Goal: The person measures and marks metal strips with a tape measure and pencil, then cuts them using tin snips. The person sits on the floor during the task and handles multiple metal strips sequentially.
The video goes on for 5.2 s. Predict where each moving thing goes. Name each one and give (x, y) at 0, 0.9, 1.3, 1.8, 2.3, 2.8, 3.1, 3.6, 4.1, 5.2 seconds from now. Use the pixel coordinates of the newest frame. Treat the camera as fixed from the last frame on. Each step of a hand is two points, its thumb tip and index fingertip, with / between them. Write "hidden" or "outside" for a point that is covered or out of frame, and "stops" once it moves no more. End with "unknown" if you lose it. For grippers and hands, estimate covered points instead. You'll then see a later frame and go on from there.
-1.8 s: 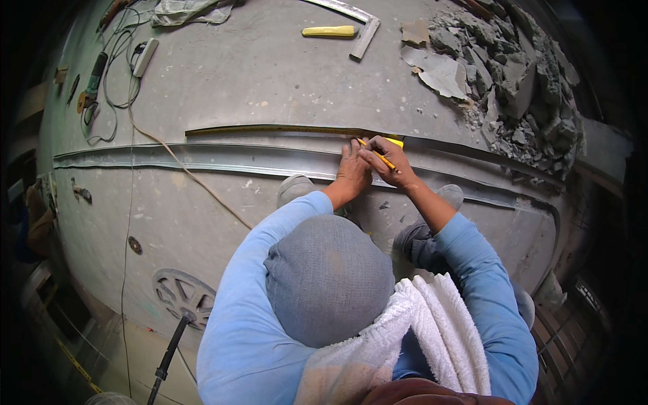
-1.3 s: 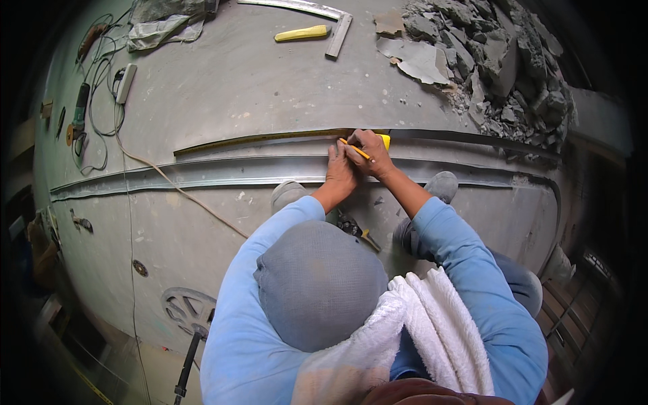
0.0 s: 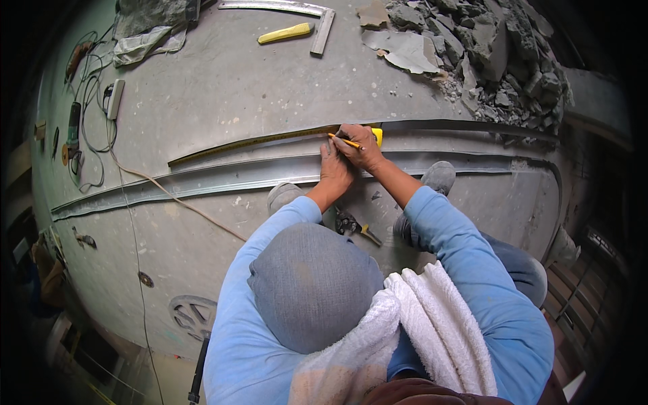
yellow tape measure: (376, 136) (362, 138) (385, 131) (383, 131) (380, 137) (378, 132) (376, 141) (314, 183) hidden (281, 162)
orange pencil: (345, 142) (362, 158) (382, 152) (384, 144) (406, 125) (385, 126) (380, 132) (332, 167) (389, 127) (350, 136)
shorter metal angle strip: (356, 132) (356, 132) (356, 132) (356, 132) (356, 132) (356, 132) (356, 132) (356, 132) (352, 131) (338, 132)
left hand: (354, 163)/(353, 140) (352, 171)/(346, 138) (354, 169)/(347, 134) (354, 169)/(347, 134) (354, 169)/(347, 134) (346, 160)/(347, 133) (328, 157)/(324, 156) (310, 162)/(316, 159) (305, 148)/(307, 130) (311, 149)/(307, 133)
right hand: (335, 141)/(342, 140) (355, 158)/(354, 149) (374, 152)/(370, 143) (373, 145)/(372, 137) (388, 123)/(388, 124) (367, 136)/(393, 124) (365, 148)/(383, 133) (320, 171)/(325, 169) (379, 126)/(377, 127) (336, 135)/(342, 134)

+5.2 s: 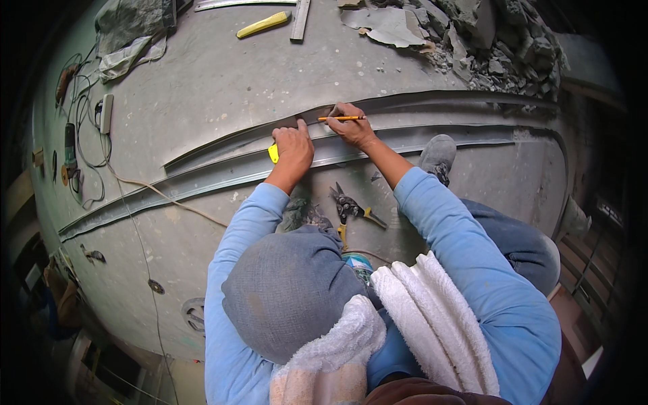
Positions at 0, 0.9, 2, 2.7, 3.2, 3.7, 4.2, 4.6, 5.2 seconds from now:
yellow tape measure: (274, 153) (272, 153) hidden (327, 184) (314, 159) (261, 132) stops
orange pencil: (341, 118) (378, 113) (403, 80) (348, 82) (319, 135) (363, 112) (383, 110) (373, 107) (363, 107)
shorter metal angle strip: (329, 115) (342, 112) (367, 106) (324, 102) (329, 110) stops
left hand: (304, 136)/(299, 121) (300, 135)/(297, 121) (295, 146)/(291, 120) (328, 176)/(314, 145) (327, 170)/(299, 124) (282, 126)/(266, 125) (285, 121)/(266, 120) stops
right hand: (327, 118)/(333, 117) (363, 111)/(366, 111) (394, 93)/(395, 87) (348, 95)/(357, 92) (310, 159)/(318, 157) (344, 113)/(348, 120) (364, 112)/(368, 120) (356, 112)/(363, 122) (349, 112)/(360, 120)

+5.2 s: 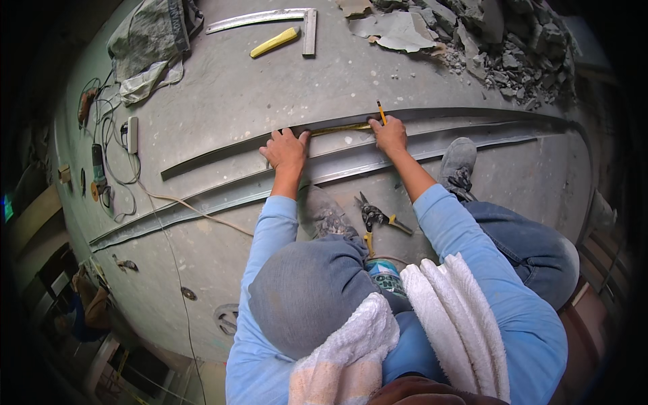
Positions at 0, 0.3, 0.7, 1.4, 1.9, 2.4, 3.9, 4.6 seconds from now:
orange pencil: (383, 114) (381, 114) (387, 113) (389, 129) (387, 128) (398, 128) (363, 125) (385, 108)
right hand: (369, 121)/(380, 128) (369, 120)/(382, 128) (377, 116)/(384, 126) (382, 127)/(385, 125) (382, 126)/(385, 126) (387, 124)/(389, 123) (353, 124)/(358, 124) (371, 109)/(373, 113)

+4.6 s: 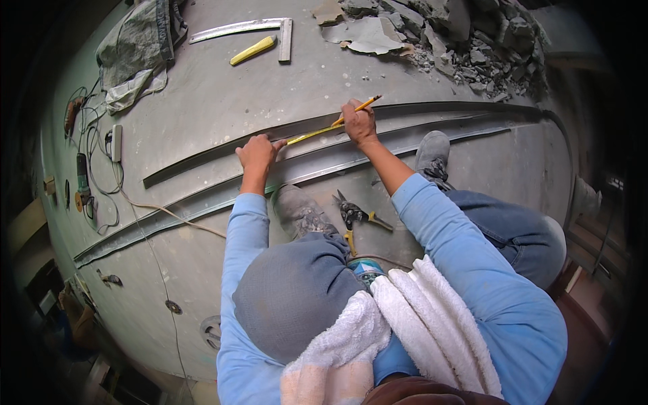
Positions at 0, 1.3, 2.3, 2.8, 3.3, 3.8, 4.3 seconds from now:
yellow tape measure: (259, 151) (310, 139) (298, 136) stops
orange pencil: (357, 108) (398, 112) (395, 112) (396, 112) (398, 112) (418, 124) (411, 124)
left hand: (286, 141)/(266, 144) (323, 148)/(335, 123) (327, 141)/(338, 122) stops
right hand: (344, 109)/(346, 114) (383, 107)/(379, 116) (378, 111)/(379, 116) (380, 111)/(380, 116) (385, 109)/(380, 117) (413, 117)/(411, 121) (404, 118)/(406, 117)

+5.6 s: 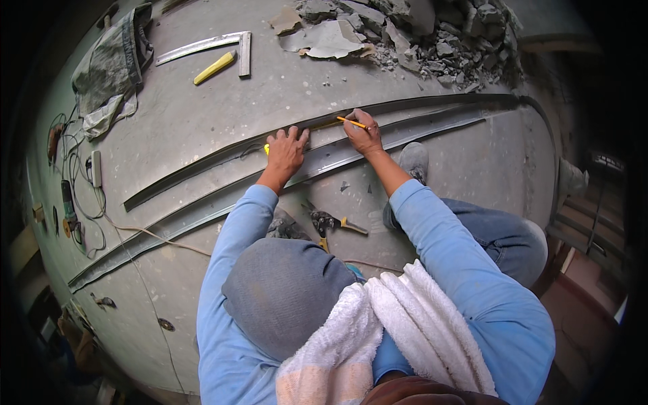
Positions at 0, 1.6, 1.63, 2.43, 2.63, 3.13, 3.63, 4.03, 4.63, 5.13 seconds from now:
yellow tape measure: (269, 149) (294, 186) (296, 189) (291, 188) (275, 177) (251, 158) (231, 158) stops
orange pencil: (352, 123) (383, 104) (381, 99) (309, 110) (369, 118) (357, 126) (342, 116) (335, 116) (334, 116) (355, 121)
shorter metal angle strip: (314, 123) (317, 126) (317, 127) (274, 128) stops
left hand: (297, 148)/(306, 130) (310, 191)/(317, 176) (312, 195)/(319, 180) (309, 192)/(313, 180) (293, 179)/(298, 167) (269, 164)/(277, 141) (260, 158)/(267, 135) stops
right hand: (347, 121)/(350, 119) (368, 112)/(366, 108) (372, 108)/(371, 103) (306, 120)/(309, 114) (344, 122)/(352, 123) (337, 122)/(341, 125) (326, 119)/(330, 121) (319, 122)/(326, 124) (318, 123)/(329, 121) (352, 108)/(351, 117)

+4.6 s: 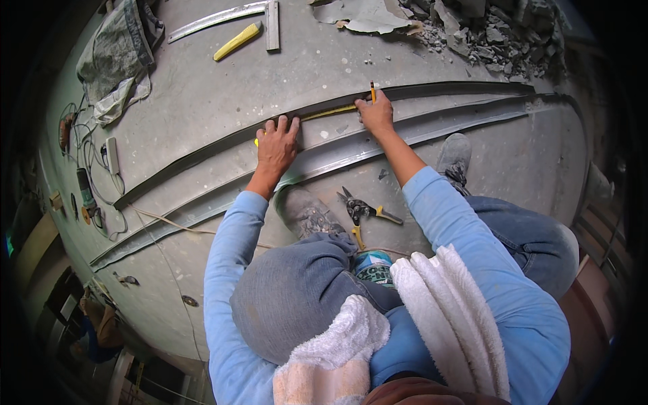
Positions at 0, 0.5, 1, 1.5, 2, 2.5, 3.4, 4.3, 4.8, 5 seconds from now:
yellow tape measure: (258, 143) (261, 138) (261, 137) (261, 136) (262, 137) (262, 138) (320, 134) (315, 122) stops
orange pencil: (374, 95) (399, 104) (382, 111) (382, 102) (355, 107) (355, 107) (418, 116) (417, 109) (416, 111) (426, 109)
right hand: (355, 101)/(367, 100) (396, 91)/(394, 99) (373, 105)/(378, 107) (376, 98)/(382, 102) (348, 107)/(353, 103) (348, 108)/(352, 105) (406, 96)/(409, 103) (407, 91)/(409, 97) (406, 91)/(406, 97) (416, 87)/(413, 99)

